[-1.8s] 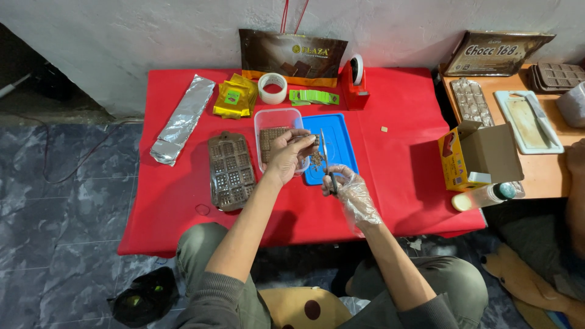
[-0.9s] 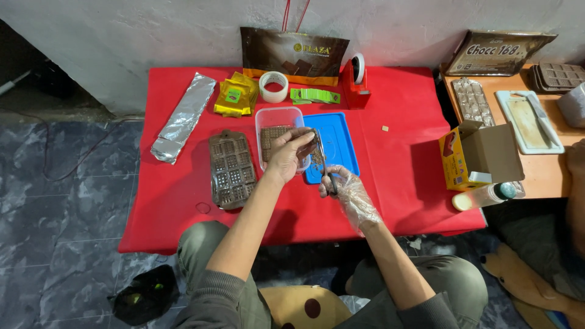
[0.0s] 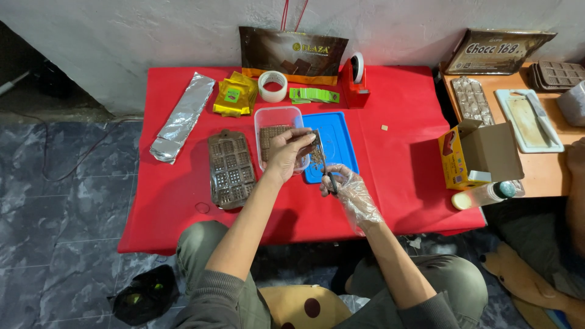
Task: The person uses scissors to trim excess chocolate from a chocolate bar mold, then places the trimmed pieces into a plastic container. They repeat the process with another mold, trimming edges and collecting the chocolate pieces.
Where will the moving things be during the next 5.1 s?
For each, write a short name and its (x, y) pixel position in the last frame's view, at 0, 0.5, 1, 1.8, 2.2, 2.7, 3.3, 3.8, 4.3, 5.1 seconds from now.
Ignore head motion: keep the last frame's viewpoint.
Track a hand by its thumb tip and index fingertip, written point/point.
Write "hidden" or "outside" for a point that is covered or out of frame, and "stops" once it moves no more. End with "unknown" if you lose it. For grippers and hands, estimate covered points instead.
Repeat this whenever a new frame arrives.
black-handled scissors: (326, 165) (330, 163) (330, 163) (326, 166) (327, 166) (338, 164) (333, 166) (333, 171) (332, 176) (332, 176)
small chocolate bar piece: (308, 143) (308, 141) (307, 138) (308, 140) (310, 141) (303, 138) (282, 140) (286, 147) (285, 138) (282, 153)
left hand: (317, 136)/(311, 129) (317, 136)/(310, 127) (311, 132)/(303, 127) (312, 134)/(307, 129) (315, 137)/(310, 132) (308, 134)/(304, 126) (289, 139)/(286, 130) (287, 142)/(284, 133) (249, 139)/(246, 131) (227, 166)/(204, 158)
right hand: (318, 177)/(322, 168) (324, 171)/(327, 166) (323, 173)/(326, 167) (320, 175)/(322, 169) (317, 175)/(322, 166) (332, 183)/(338, 173) (338, 180)/(338, 173) (302, 151)/(306, 139) (283, 142)/(284, 130) (279, 148)/(282, 145)

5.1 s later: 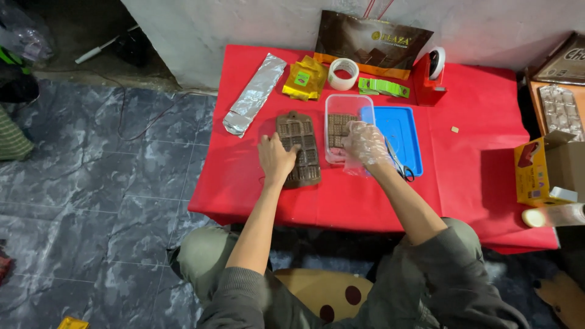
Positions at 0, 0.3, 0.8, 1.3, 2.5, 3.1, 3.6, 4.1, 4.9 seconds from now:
black-handled scissors: (398, 163) (398, 163) (398, 163) (398, 163) (398, 163) (398, 163) (400, 162) (395, 167) (428, 137)
small chocolate bar piece: (346, 142) (350, 144) (360, 144) hidden hidden hidden hidden hidden hidden
brown patterned chocolate mold: (298, 149) (298, 150) (294, 146) (347, 147) (405, 146) (391, 142) (382, 137) (378, 135) (374, 139)
left hand: (297, 146)/(275, 136) (297, 151)/(276, 133) (289, 134)/(277, 127) (352, 130)/(352, 116) (353, 160)/(355, 155) (403, 129)/(393, 120) (393, 128)/(382, 115) (399, 117)/(370, 111) (386, 121)/(357, 119)
right hand: (344, 136)/(347, 134) (357, 142)/(355, 134) (367, 138)/(365, 130) (385, 116)/(377, 120) (416, 128)/(416, 122) (406, 129)/(405, 123) (392, 169)/(396, 163) (387, 179)/(393, 173) (425, 157)/(427, 142)

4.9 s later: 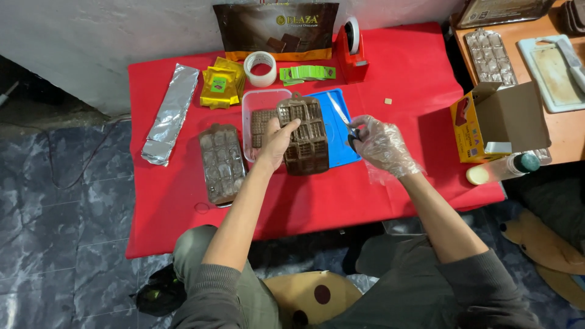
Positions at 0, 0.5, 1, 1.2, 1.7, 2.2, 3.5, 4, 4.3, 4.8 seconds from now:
black-handled scissors: (347, 124) (331, 132) (329, 133) (329, 131) (330, 130) (330, 130) (331, 129) (321, 138) (317, 142) (308, 144)
left hand: (302, 117)/(279, 118) (301, 120)/(290, 124) (300, 119)/(287, 124) (302, 122)/(288, 126) (303, 127)/(289, 126) (309, 128)/(295, 131) (299, 111)/(292, 123) (302, 112)/(299, 120) (301, 116)/(299, 118) (298, 105)/(292, 114)
right hand: (352, 144)/(351, 128) (349, 146)/(337, 134) (346, 145)/(337, 137) (341, 146)/(336, 136) (345, 145)/(337, 137) (342, 146)/(335, 135) (341, 147)/(334, 132) (330, 154)/(326, 139) (323, 155)/(318, 141) (308, 159)/(311, 139)

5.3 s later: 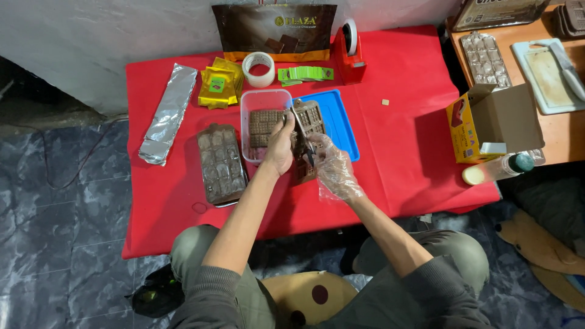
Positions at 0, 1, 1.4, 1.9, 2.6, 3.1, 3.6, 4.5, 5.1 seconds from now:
left hand: (293, 111)/(299, 117) (293, 110)/(291, 115) (296, 106)/(293, 115) (289, 108)/(295, 108) (292, 113)/(294, 111) (291, 107)/(295, 105) stops

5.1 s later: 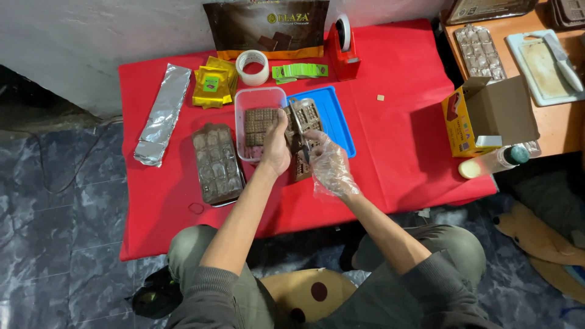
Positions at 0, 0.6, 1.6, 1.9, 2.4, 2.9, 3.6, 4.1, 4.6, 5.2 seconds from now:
left hand: (286, 105)/(288, 102) (287, 102)/(288, 105) (287, 106)/(287, 118) (286, 107)/(287, 113) (286, 103)/(285, 105) (286, 102)/(286, 105) (280, 107)/(282, 104) (279, 109)/(282, 106) (285, 110)/(286, 106) (277, 103)/(277, 107)

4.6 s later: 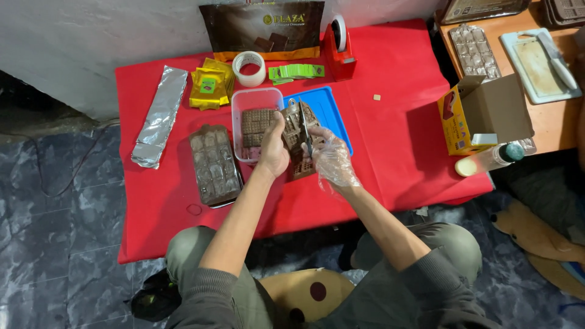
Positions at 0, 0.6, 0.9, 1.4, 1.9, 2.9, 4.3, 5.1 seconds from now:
brown patterned chocolate mold: (300, 138) (297, 136) (294, 136) (290, 132) (289, 132) (296, 133) stops
left hand: (282, 110)/(283, 106) (274, 103)/(274, 107) (272, 100)/(279, 101) (270, 96)/(274, 98) (266, 100)/(264, 111) (268, 105)/(275, 111) (273, 103)/(282, 100) (277, 100)/(286, 103)
right hand: (304, 144)/(307, 130) (308, 158)/(307, 139) (308, 157)/(305, 138) (308, 159)/(309, 141) (326, 149)/(315, 129) (328, 144)/(317, 126) (313, 154)/(302, 134) (314, 147)/(305, 126)

